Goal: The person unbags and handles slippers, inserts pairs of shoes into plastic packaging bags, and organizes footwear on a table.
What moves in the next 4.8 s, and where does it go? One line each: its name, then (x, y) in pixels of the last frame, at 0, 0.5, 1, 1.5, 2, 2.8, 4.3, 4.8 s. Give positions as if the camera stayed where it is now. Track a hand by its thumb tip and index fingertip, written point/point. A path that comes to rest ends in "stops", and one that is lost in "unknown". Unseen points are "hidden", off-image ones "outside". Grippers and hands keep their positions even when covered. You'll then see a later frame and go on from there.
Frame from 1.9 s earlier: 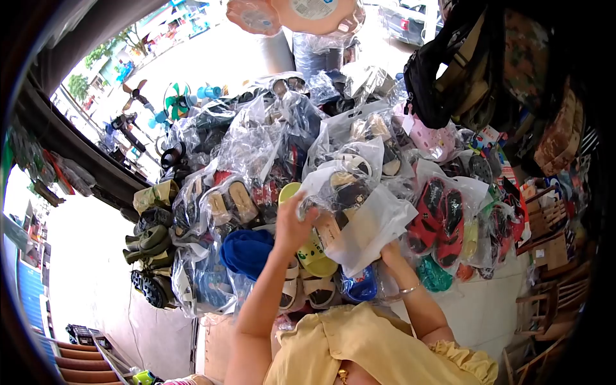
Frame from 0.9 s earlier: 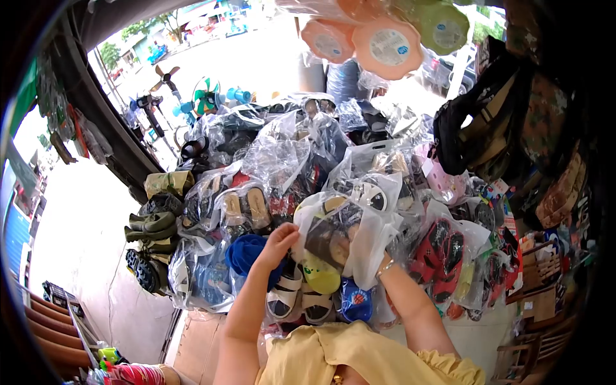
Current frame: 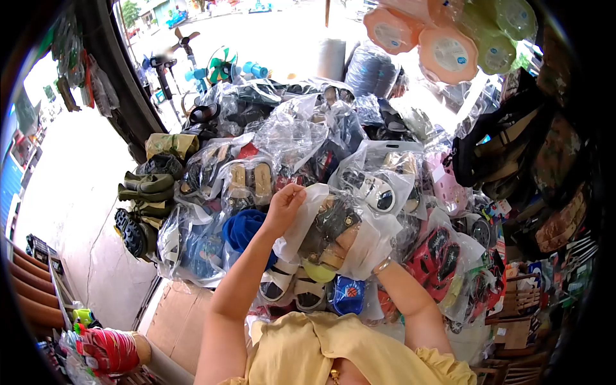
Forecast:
pair of black slippers with tan insoles: (332, 234) (381, 238) (388, 209) (369, 215) (365, 222) (322, 254) (325, 241) (322, 222)
clear plastic bag with frosted white end: (339, 234) (312, 216) (255, 176) (228, 200) (278, 217) (285, 191) (302, 180) (313, 196)
left hand: (301, 192)/(305, 194) (246, 159)/(248, 159) (166, 149)/(165, 147) (121, 169)/(123, 162) (258, 242)/(262, 226) (278, 220)/(277, 218) (284, 230)/(289, 222) (326, 266)/(339, 256)
right hand: (338, 238)/(340, 217) (360, 255)/(357, 238) (391, 225)/(392, 203) (375, 225)/(374, 205) (363, 228)/(370, 226) (325, 263)/(329, 257) (330, 246)/(334, 245) (323, 244)/(328, 241)

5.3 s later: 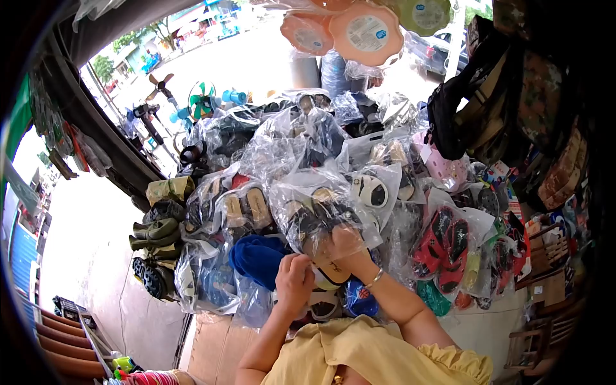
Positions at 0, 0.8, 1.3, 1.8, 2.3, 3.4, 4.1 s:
pair of black slippers with tan insoles: (322, 229) (333, 216) (323, 220) (327, 226) stops
clear plastic bag with frosted white end: (320, 214) (327, 231) (318, 233) (323, 234) (317, 236) (327, 236) (328, 237)
left hand: (307, 268)/(309, 261) (319, 299)/(317, 287) (299, 280)/(295, 275) (294, 278)/(298, 284) (283, 276)/(283, 284) (302, 280)/(305, 277) (298, 282)/(302, 280)
right hand: (325, 243)/(334, 238) (331, 217)/(337, 214) (337, 256)/(336, 239) (303, 282)/(300, 275) (347, 263)/(347, 259) (373, 255)/(377, 246) (374, 261)/(374, 258)

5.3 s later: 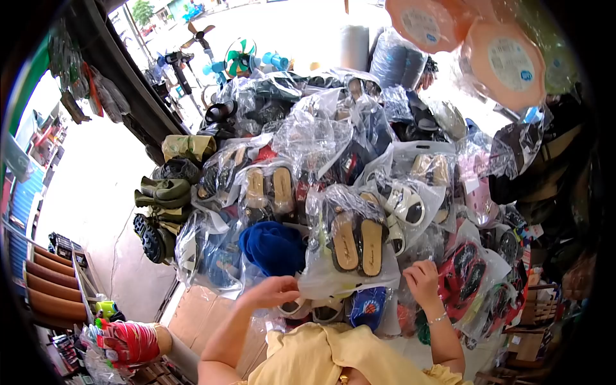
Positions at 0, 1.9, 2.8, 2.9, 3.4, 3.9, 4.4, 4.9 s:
pair of black slippers with tan insoles: (356, 236) (356, 236) (356, 236) (356, 236) (356, 236) (357, 232) (341, 219) (308, 188)
clear plastic bag with frosted white end: (348, 243) (349, 243) (349, 243) (349, 243) (349, 243) (350, 241) (336, 226) (314, 192)
bagged red and black sandals: (464, 274) (464, 274) (464, 274) (464, 274) (463, 278) (461, 276) (470, 279) (474, 265)
left hand: (300, 295)/(302, 289) (340, 215)/(350, 202) (243, 227)/(250, 211) (248, 228)/(254, 212) (325, 249)/(336, 230) (337, 238)/(314, 210) (302, 212)/(293, 183) (331, 228)/(326, 193)
right hand: (406, 272)/(408, 271) (325, 231)/(319, 210) (398, 170)/(395, 142) (406, 193)/(406, 167) (469, 284)/(495, 274) (454, 287)/(463, 284) (484, 290)/(487, 291) (487, 277)/(493, 277)

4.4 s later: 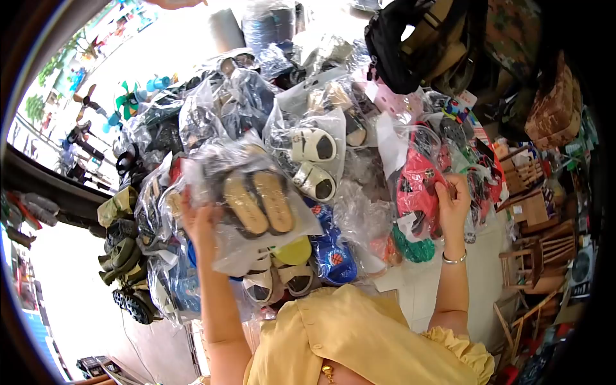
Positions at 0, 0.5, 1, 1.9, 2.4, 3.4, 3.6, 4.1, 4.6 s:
pair of black slippers with tan insoles: (253, 193) (207, 183) (202, 184) stops
clear plastic bag with frosted white end: (250, 202) (208, 185) (196, 189) stops
bagged red and black sandals: (417, 181) (407, 163) (387, 176) (370, 194) stops
clear plastic bag with white strip: (364, 219) (364, 219) (320, 230) (258, 212) (271, 210) (256, 245) (269, 242) (260, 260) (251, 258)
left hand: (208, 208)/(189, 186) (242, 207)/(219, 179) (295, 243)/(299, 237) (199, 205)/(182, 193) (213, 188)/(216, 193) (196, 202)/(196, 190) (219, 220)/(220, 201) (241, 222)/(237, 219) (256, 244)/(242, 229)
right hand: (438, 184)/(443, 183) (431, 170)/(438, 166) (400, 193)/(405, 187) (315, 216)/(309, 218) (343, 198)/(337, 197) (306, 195)/(308, 195) (308, 189)/(309, 191) (294, 202)/(298, 183) (272, 221)/(274, 213)

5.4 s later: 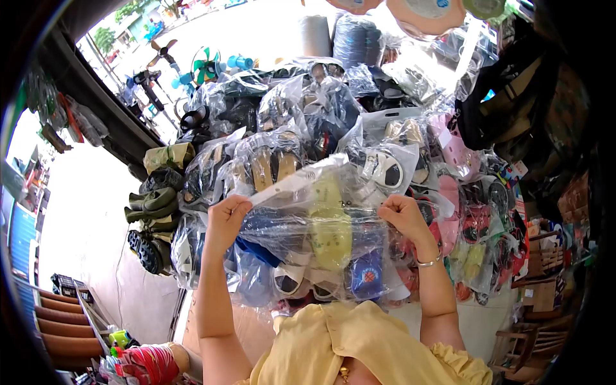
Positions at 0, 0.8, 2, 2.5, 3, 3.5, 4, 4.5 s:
clear plastic bag with white strip: (316, 217) (289, 202) (331, 201) (338, 201) (345, 192) (340, 195) (340, 203) (307, 191)
left hand: (247, 205)/(248, 206) (251, 207)/(254, 201) (281, 221)/(272, 208) (288, 234)/(291, 219) (291, 240)/(288, 233) (278, 241)/(279, 247) (290, 211)/(295, 208) (266, 202)/(262, 205)
right hand: (377, 213)/(382, 213) (359, 216)/(356, 229) (385, 172)/(378, 177) (386, 168)/(386, 172) (394, 158)/(393, 168) (398, 156)/(398, 168) (383, 162)/(382, 172) (359, 225)/(361, 222)

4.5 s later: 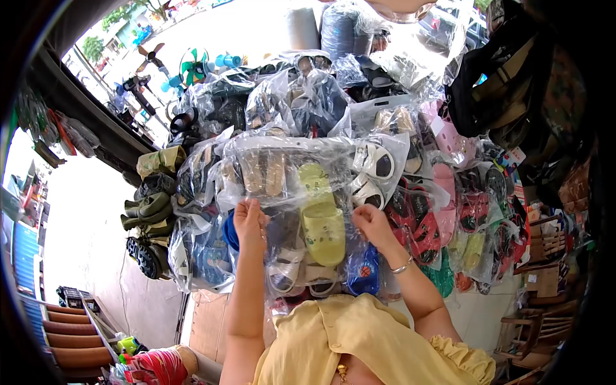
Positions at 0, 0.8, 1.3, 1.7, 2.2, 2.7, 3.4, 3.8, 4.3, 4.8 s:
clear plastic bag with white strip: (296, 188) (294, 165) (323, 179) (280, 121) (328, 151) (335, 152) (324, 152) (308, 164) (302, 164) (302, 164)
lime green slipper: (316, 188) (316, 188) (357, 198) (409, 202) (359, 234) (357, 222) (342, 205) (344, 232) (303, 230) (319, 240)
lime green slipper: (324, 235) (322, 234) (389, 246) (423, 257) (401, 275) (393, 266) (367, 255) (383, 270) (384, 274) (382, 242)
left hand: (255, 200)/(251, 204) (267, 202)/(271, 192) (270, 189)/(275, 176) (208, 138)/(213, 129) (325, 201)/(329, 186) (325, 207)/(330, 194) (328, 218)/(334, 206) (312, 233)/(281, 214) (280, 227)/(296, 221) (298, 237)/(309, 233)
right hand: (351, 219)/(353, 216) (326, 233)/(342, 218) (403, 242)/(404, 221) (436, 261)/(433, 234) (413, 273)/(413, 248) (399, 265)/(398, 241) (376, 257)/(376, 228) (385, 269)/(379, 244) (400, 269)/(376, 259) (355, 282)/(351, 269)

